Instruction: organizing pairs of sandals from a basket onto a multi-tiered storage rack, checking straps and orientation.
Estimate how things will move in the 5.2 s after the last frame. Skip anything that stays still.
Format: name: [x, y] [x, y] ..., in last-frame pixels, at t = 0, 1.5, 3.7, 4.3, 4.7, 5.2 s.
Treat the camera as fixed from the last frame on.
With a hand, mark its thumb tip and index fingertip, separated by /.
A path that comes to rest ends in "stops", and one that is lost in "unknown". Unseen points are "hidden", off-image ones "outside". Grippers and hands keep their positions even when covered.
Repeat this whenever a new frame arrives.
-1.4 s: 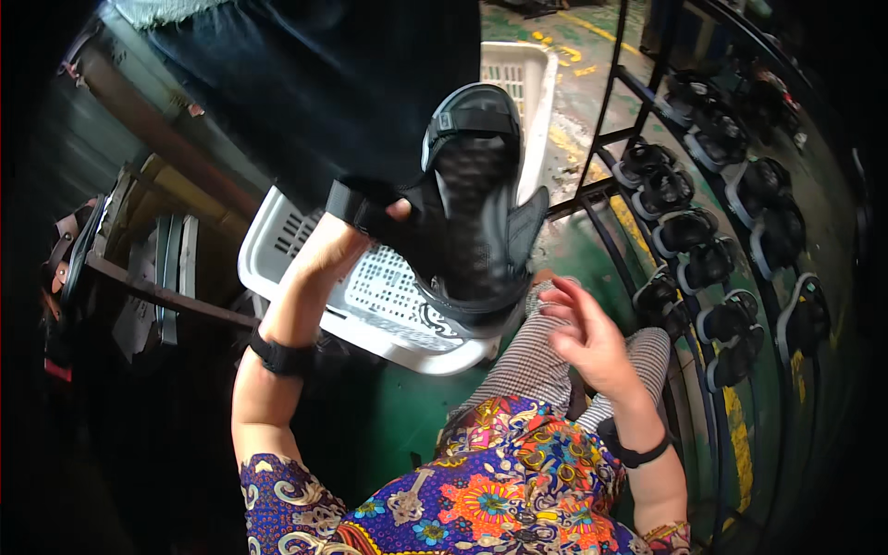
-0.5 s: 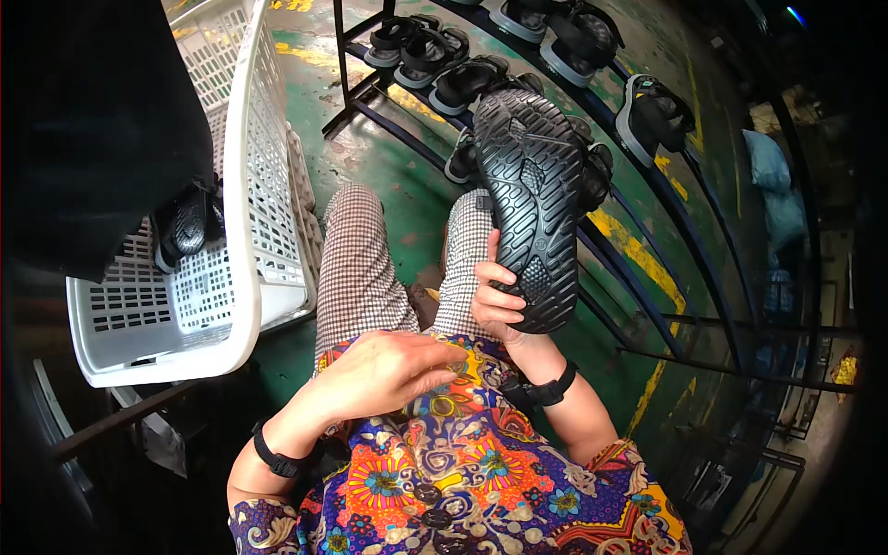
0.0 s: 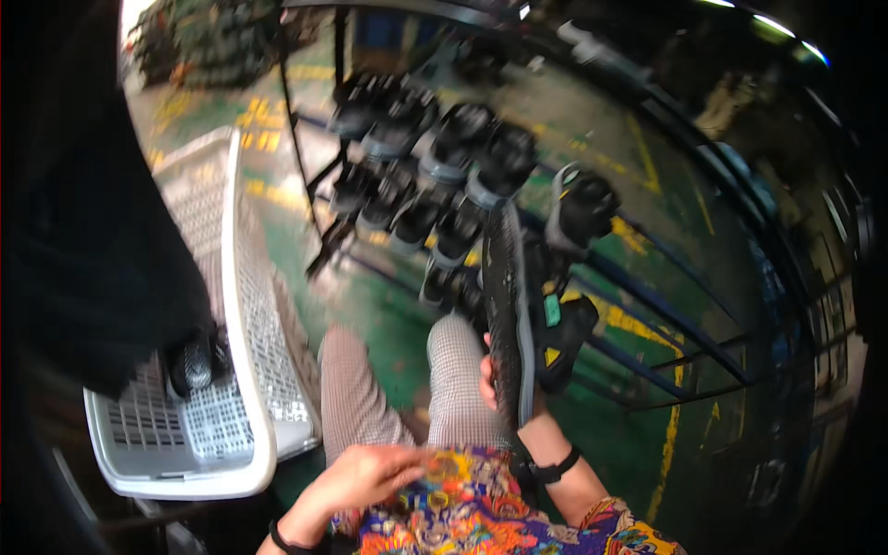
black sandal with gray sole trim: [196, 362] hidden [184, 353] [206, 336] [431, 286] [412, 284]
left hand: [423, 476]/[429, 460] [466, 371]/[470, 354] [191, 351]/[189, 360] [301, 430]/[269, 410] [415, 443]/[438, 416] [432, 344]/[432, 320]

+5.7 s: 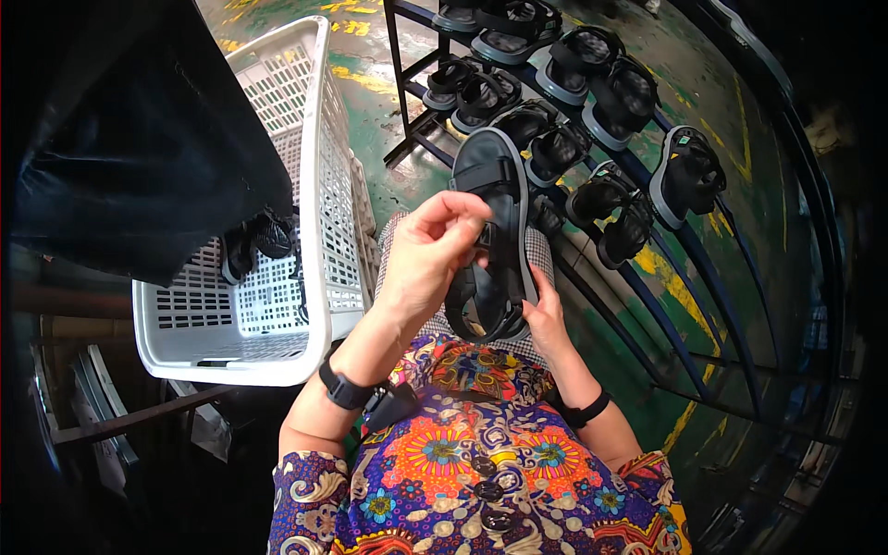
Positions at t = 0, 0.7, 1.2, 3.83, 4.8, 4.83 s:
black sandal with gray sole trim: [493, 233] [505, 256] [557, 225] hidden hidden hidden
black sandal with gray sole trim: [237, 254] [237, 254] [237, 254] [249, 268] [433, 218] [459, 219]
left hand: [476, 220]/[483, 216] [483, 264]/[490, 250] [461, 284]/[474, 280] [253, 267]/[251, 265] [433, 341]/[429, 292] [457, 351]/[456, 293]
right hand: [509, 302]/[519, 262] [525, 309]/[513, 284] [550, 286]/[531, 277] [630, 51]/[645, 35] [477, 275]/[459, 251] [497, 278]/[466, 262]

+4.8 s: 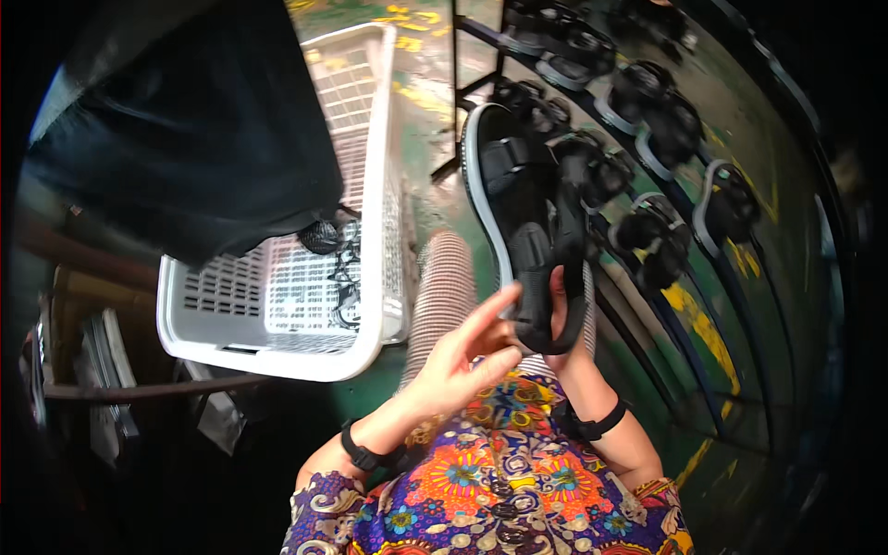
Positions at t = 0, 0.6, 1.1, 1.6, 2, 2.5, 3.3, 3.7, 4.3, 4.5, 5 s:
black sandal with gray sole trim: [527, 225] [623, 293] [647, 290] [779, 302] [789, 278] [770, 235] [739, 262] stops
black sandal with gray sole trim: [319, 234] [319, 234] [319, 234] [319, 234] [319, 234] [305, 237] [236, 320] [245, 379] [413, 414] [476, 361] [551, 334]
left hand: [512, 353]/[515, 297] [529, 410]/[547, 392] [512, 398]/[531, 381] [307, 249]/[317, 241] [291, 251]/[295, 248] [330, 247]/[304, 233] [185, 291]/[208, 283] [141, 401]/[156, 364] [308, 376]/[336, 349] [406, 271]/[424, 272] [524, 339]/[559, 329]
right hand: [552, 288]/[524, 270] [604, 331]/[578, 306] [619, 336]/[598, 302] [740, 400]/[737, 386] [791, 404]/[792, 390] [799, 357]/[797, 327] [734, 312]/[738, 298] [548, 289]/[536, 278] [502, 372]/[454, 344] [544, 382]/[517, 356] [553, 360]/[545, 346]

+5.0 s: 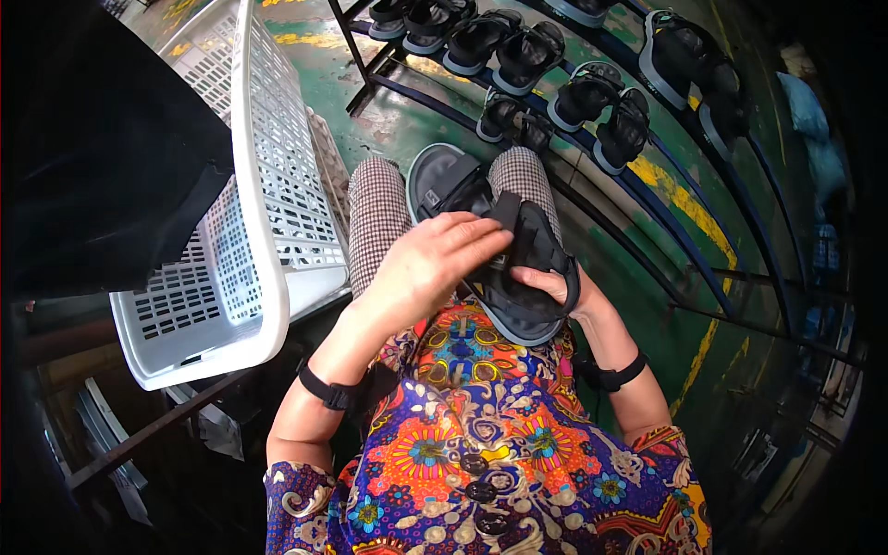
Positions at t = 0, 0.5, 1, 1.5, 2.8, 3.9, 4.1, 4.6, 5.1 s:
black sandal with gray sole trim: [497, 243] [475, 255] [489, 215] [471, 248] [454, 265] stops
left hand: [464, 257]/[504, 234] [456, 272]/[478, 250] [281, 180]/[313, 175] [456, 290]/[469, 259] [440, 300]/[457, 284] [439, 294]/[460, 282] [444, 293]/[463, 278] [449, 297]/[458, 282] [454, 300]/[455, 290]
right hand: [515, 272]/[503, 257] [503, 283]/[492, 261] [533, 258]/[541, 219] [536, 277]/[516, 226] [524, 285]/[495, 237] [525, 286]/[498, 236] [525, 285]/[501, 235] [522, 287]/[498, 238] [520, 289]/[493, 241]

